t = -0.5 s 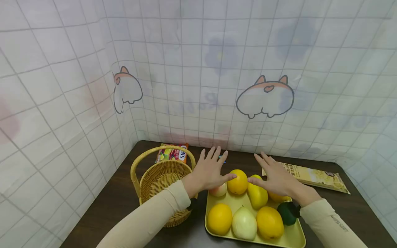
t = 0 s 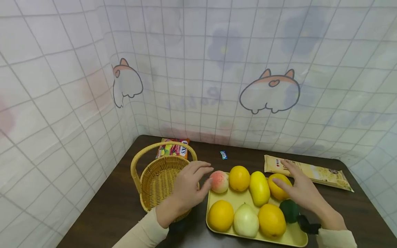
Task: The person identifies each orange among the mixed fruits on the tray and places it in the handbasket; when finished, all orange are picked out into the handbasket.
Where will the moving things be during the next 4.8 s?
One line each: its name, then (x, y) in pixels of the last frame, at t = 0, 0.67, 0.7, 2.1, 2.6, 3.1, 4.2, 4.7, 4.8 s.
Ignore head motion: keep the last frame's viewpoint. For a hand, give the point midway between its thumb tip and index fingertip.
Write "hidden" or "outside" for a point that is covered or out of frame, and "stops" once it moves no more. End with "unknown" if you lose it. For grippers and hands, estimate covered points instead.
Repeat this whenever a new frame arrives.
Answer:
orange: (280, 187) (280, 187) (280, 187) (279, 185) (285, 182) (287, 171) (228, 183) (200, 193) (195, 193)
left hand: (212, 172) (128, 168) (127, 168) (146, 173) (146, 174) (146, 175) stops
right hand: (274, 167) (288, 173) (288, 173) (277, 180) (282, 176) (285, 166) (226, 179) (199, 189) (195, 189)

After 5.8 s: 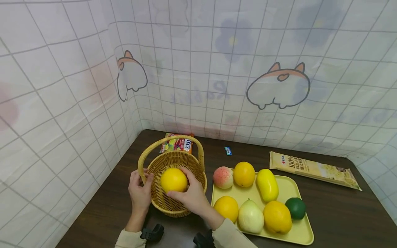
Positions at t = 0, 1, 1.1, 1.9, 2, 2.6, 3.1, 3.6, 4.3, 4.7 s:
orange: (174, 180) (166, 176) (166, 177) (169, 181) stops
right hand: (174, 176) (166, 173) (167, 174) (177, 172) (178, 173) (197, 176) (221, 169) (245, 162) (243, 166) (243, 168)

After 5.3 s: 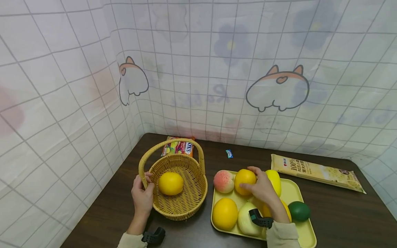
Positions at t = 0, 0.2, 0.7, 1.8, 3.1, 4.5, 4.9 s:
orange: (245, 182) (245, 183) (246, 184) (222, 177) (186, 190) (167, 198) (168, 199)
right hand: (243, 174) (242, 176) (243, 176) (221, 169) (184, 183) (175, 193) (177, 191)

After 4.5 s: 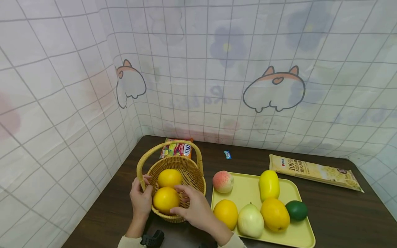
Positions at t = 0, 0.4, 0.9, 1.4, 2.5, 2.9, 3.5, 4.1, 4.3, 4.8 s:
orange: (225, 214) (225, 214) (225, 214) (225, 214) (222, 215) (222, 216) (220, 199) (207, 192) (201, 191) (191, 193)
right hand: (173, 195) (176, 193) (201, 185) (218, 200) (215, 205) (214, 209) (214, 191) (203, 186) (197, 185) (187, 189)

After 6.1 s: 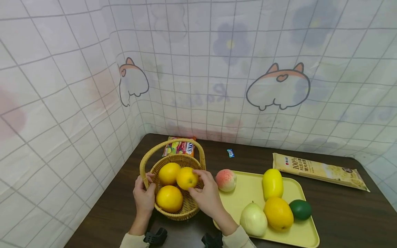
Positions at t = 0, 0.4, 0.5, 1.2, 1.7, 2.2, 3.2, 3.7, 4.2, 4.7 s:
right hand: (190, 178) (190, 179) (190, 179) (200, 182) (222, 186) (251, 189) (272, 195) (271, 201) (268, 205) (271, 202)

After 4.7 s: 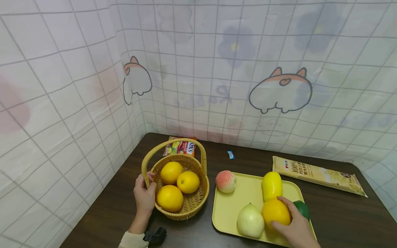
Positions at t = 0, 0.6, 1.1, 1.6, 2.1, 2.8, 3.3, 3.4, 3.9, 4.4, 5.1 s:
large orange: (276, 215) (280, 200) (255, 187) (234, 185) (215, 184) (205, 183) (198, 187) (198, 187) (194, 189) (194, 191) (190, 195)
right hand: (271, 204) (276, 191) (251, 180) (231, 179) (212, 177) (203, 176) (196, 179) (194, 180) (190, 182) (190, 185) (197, 180)

